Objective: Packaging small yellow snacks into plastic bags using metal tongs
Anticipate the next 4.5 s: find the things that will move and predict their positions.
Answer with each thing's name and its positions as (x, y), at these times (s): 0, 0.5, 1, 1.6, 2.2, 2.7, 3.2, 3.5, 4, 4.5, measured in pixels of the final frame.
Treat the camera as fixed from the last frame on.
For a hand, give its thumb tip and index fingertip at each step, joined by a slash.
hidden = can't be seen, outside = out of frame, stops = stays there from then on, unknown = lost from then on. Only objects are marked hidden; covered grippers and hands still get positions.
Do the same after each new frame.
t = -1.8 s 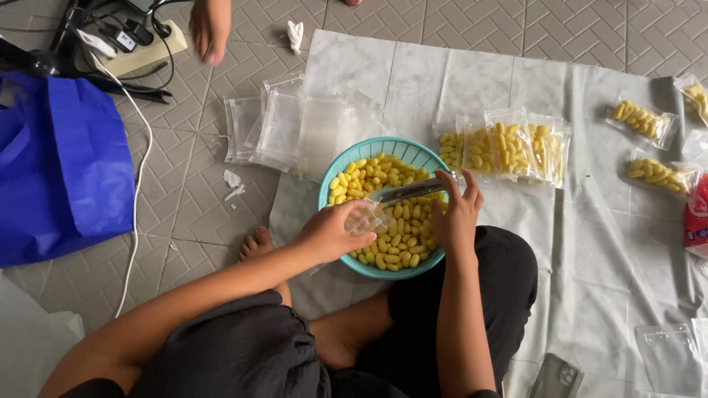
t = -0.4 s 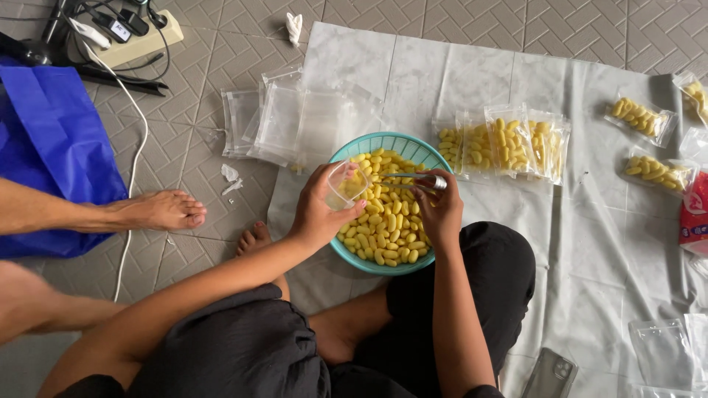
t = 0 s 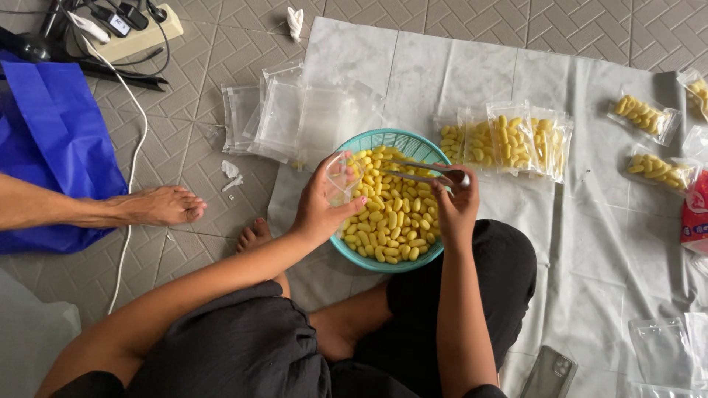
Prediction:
metal tongs: (426, 172) (442, 169) (445, 172) (437, 176) (433, 178) (433, 178) (433, 179) (432, 178) (430, 177) (447, 180)
small clear plastic bag: (342, 181) (346, 183) (354, 188) stops
left hand: (366, 199)/(346, 152) (365, 203)/(346, 156) (372, 214)/(361, 164) (368, 216)/(358, 167) (366, 212)/(354, 164) (364, 213)/(353, 166) (364, 213)/(354, 168) stops
right hand: (431, 177)/(449, 166) (469, 184)/(472, 171) (474, 187)/(479, 172) (442, 179)/(463, 176) (433, 183)/(455, 177) (434, 185)/(453, 182) (434, 187)/(454, 182) (433, 183)/(454, 176) (430, 184)/(452, 176) (474, 190)/(478, 179)

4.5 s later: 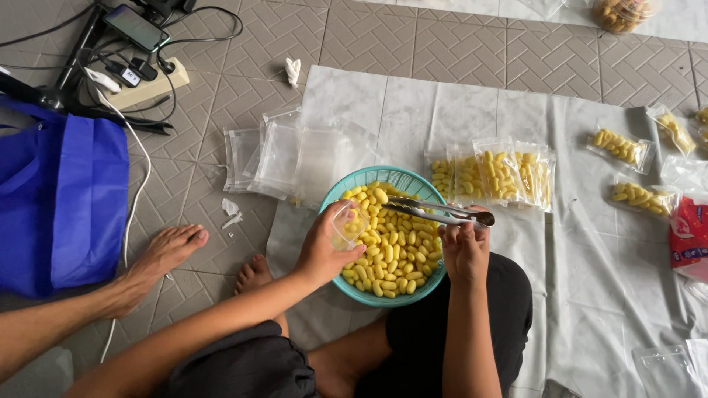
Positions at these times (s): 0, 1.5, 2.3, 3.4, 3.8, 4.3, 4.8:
metal tongs: (440, 211) (434, 219) (429, 209) (406, 204) (434, 214) (414, 210) (424, 206)
right hand: (466, 221)/(469, 210) (459, 230)/(465, 212) (452, 219)/(463, 208) (406, 213)/(422, 202) (458, 224)/(464, 211) (413, 220)/(431, 207) (447, 215)/(456, 205)

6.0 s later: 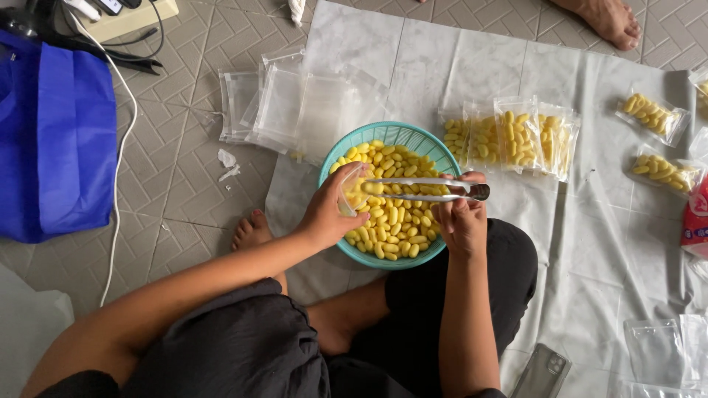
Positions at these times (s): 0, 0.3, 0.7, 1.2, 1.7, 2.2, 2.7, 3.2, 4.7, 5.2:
metal tongs: (428, 189) (443, 168) (423, 172) (435, 185) (413, 173) (444, 172) (435, 186) (420, 161) (419, 170) (442, 169)
right hand: (461, 196)/(465, 179) (462, 181)/(476, 172) (422, 181)/(439, 168) (465, 198)/(467, 179) (411, 184)/(427, 171) (473, 184)/(479, 169) (467, 195)/(470, 178) (415, 169)/(436, 160) (415, 178)/(434, 166) (464, 182)/(473, 172)

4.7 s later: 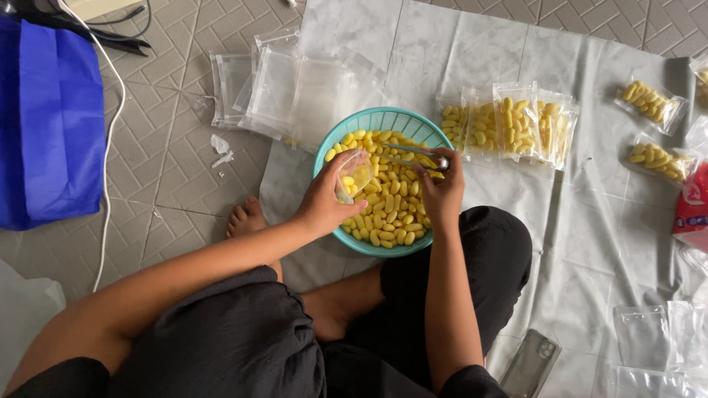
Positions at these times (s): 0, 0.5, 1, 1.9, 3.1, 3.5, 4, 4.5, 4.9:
metal tongs: (417, 156) (440, 155) (444, 146) (430, 146) (429, 167) (426, 157) (417, 155) (414, 158) (431, 154)
right hand: (413, 165)/(433, 153) (462, 168)/(472, 158) (469, 168)/(480, 157) (454, 163)/(464, 154) (454, 177)/(462, 162) (424, 168)/(444, 155) (425, 164)/(441, 152) (421, 169)/(434, 154) (450, 166)/(462, 155)

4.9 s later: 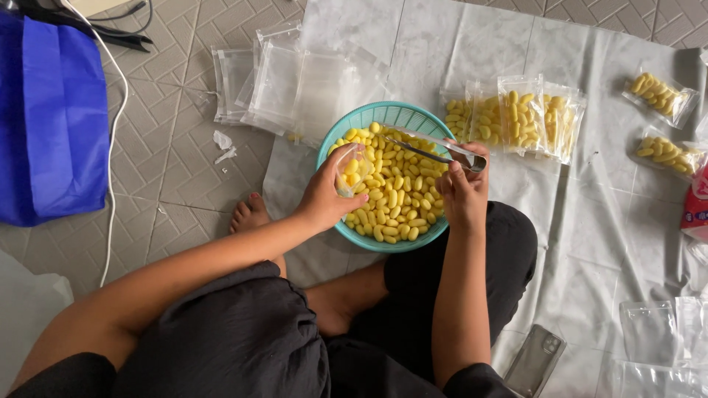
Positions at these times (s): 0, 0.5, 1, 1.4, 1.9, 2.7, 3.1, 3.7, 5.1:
metal tongs: (435, 148) (430, 154) (438, 148) (435, 145) (430, 156) (429, 153) (454, 162) (458, 163) (461, 173)
small clear plastic bag: (353, 171) (356, 171) (349, 172) (359, 185) (361, 188) (360, 183) (362, 185) (368, 183) (368, 200)
left hand: (366, 197)/(357, 144) (368, 198)/(359, 145) (355, 186)/(342, 149) (363, 173)/(365, 151) (372, 174)/(369, 166) (376, 193)/(371, 156) (372, 198)/(368, 166) (378, 200)/(374, 168) (369, 216)/(373, 191)
right hand: (454, 160)/(467, 149) (455, 167)/(468, 153) (443, 150)/(465, 149) (446, 151)/(465, 151) (440, 156)/(460, 158) (438, 154)/(459, 149) (489, 171)/(483, 155) (494, 172)/(495, 158) (484, 169)/(505, 154)

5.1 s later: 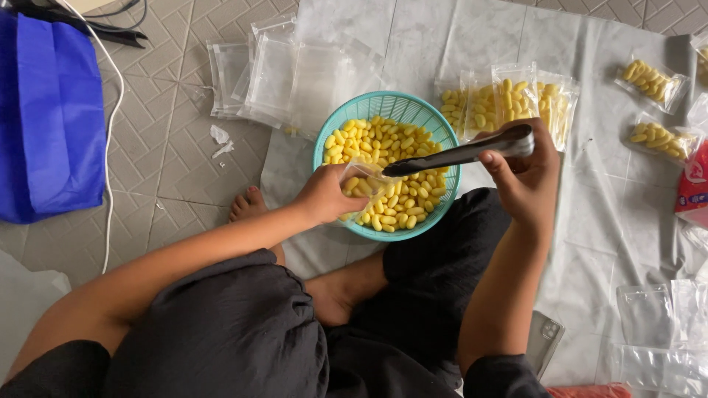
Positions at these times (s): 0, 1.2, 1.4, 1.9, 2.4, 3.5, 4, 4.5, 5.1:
metal tongs: (457, 154) (431, 160) (434, 156) (442, 146) (431, 124) (432, 149) (459, 127) (441, 133) (441, 141)
small clear plastic bag: (366, 187) (369, 190) (364, 188) (361, 188) (357, 171) (362, 162) (361, 160) (358, 161) (355, 161)
left hand: (367, 202)/(371, 177) (384, 203)/(385, 177) (379, 197)/(376, 169) (379, 194)/(376, 171) (368, 179)/(366, 152) (375, 177)/(374, 144) (372, 174)/(369, 146) stops
right hand: (479, 148)/(500, 133) (427, 163)/(450, 139) (444, 154)/(469, 132) (463, 141)/(481, 122) (433, 137)/(446, 121) (465, 152)/(466, 135) (484, 137)/(498, 128) (446, 140)/(464, 130) (474, 150)/(476, 133)

